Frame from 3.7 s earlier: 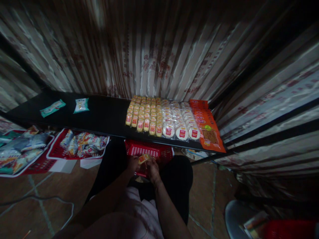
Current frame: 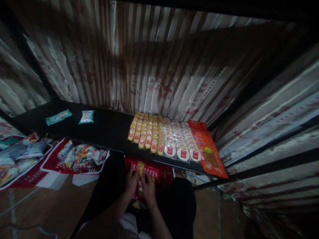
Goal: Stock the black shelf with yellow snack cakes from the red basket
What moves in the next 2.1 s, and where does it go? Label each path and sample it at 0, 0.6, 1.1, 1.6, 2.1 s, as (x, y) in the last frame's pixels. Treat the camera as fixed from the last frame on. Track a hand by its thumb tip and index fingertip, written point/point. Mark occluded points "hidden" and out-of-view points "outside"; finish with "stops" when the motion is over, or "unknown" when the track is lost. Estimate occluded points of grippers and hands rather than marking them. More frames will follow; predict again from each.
yellow snack cake with red label: (141, 168) (136, 159) (134, 147) (135, 139) (135, 139)
left hand: (138, 170)/(138, 172) (134, 163)/(134, 161) (132, 150)/(133, 148) (133, 145)/(132, 143) (132, 145)/(132, 143)
right hand: (142, 175)/(140, 173) (140, 165)/(139, 161) (137, 155)/(137, 149) (135, 148)/(134, 143) (135, 147)/(133, 143)

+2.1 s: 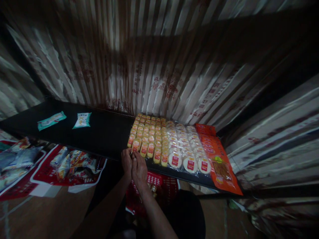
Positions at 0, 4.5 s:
right hand: (135, 159)/(133, 152) (151, 196)/(149, 184)

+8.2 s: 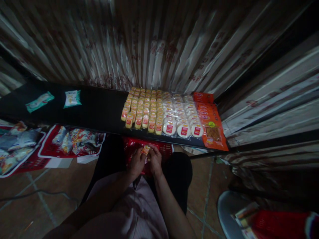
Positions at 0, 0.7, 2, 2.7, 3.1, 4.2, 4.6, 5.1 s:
yellow snack cake with red label: (146, 151) (143, 144) (136, 137) (123, 127) (122, 124) (122, 119) (123, 118) (125, 120)
left hand: (143, 153)/(144, 148) (139, 148)/(140, 142) (135, 143)/(134, 139) (123, 133)/(121, 132) (121, 131)/(119, 129) (121, 125)/(121, 122) (122, 124)/(122, 122) (124, 125)/(123, 122)
right hand: (150, 149)/(148, 146) (147, 146)/(148, 141) (138, 145)/(138, 139) (127, 134)/(126, 133) (126, 131)/(124, 129) (126, 129)/(122, 123) (129, 130)/(125, 123) (132, 132)/(127, 124)

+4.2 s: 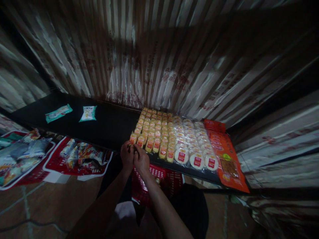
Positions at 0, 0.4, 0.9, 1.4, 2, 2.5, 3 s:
left hand: (131, 146)/(131, 143) (132, 146)/(132, 143) (133, 146)/(133, 143) (132, 146)/(133, 143) (134, 149)/(135, 146) (136, 150)/(134, 144) (140, 152)/(137, 144)
right hand: (136, 152)/(133, 144) (139, 154)/(135, 146) (141, 156)/(137, 147) (142, 156)/(138, 147) (147, 162)/(142, 152) (148, 164)/(143, 154) (148, 162)/(145, 152)

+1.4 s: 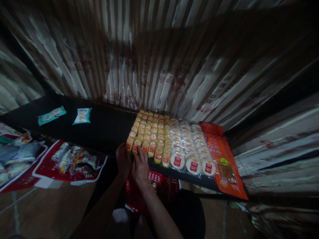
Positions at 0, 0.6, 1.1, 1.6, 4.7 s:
left hand: (127, 150)/(128, 147) (129, 154)/(129, 150) (130, 155)/(129, 148) (135, 156)/(132, 148) (144, 191)/(145, 183)
right hand: (136, 161)/(133, 151) (142, 167)/(137, 157) (143, 170)/(138, 158) (143, 167)/(140, 157) (141, 190)/(141, 186)

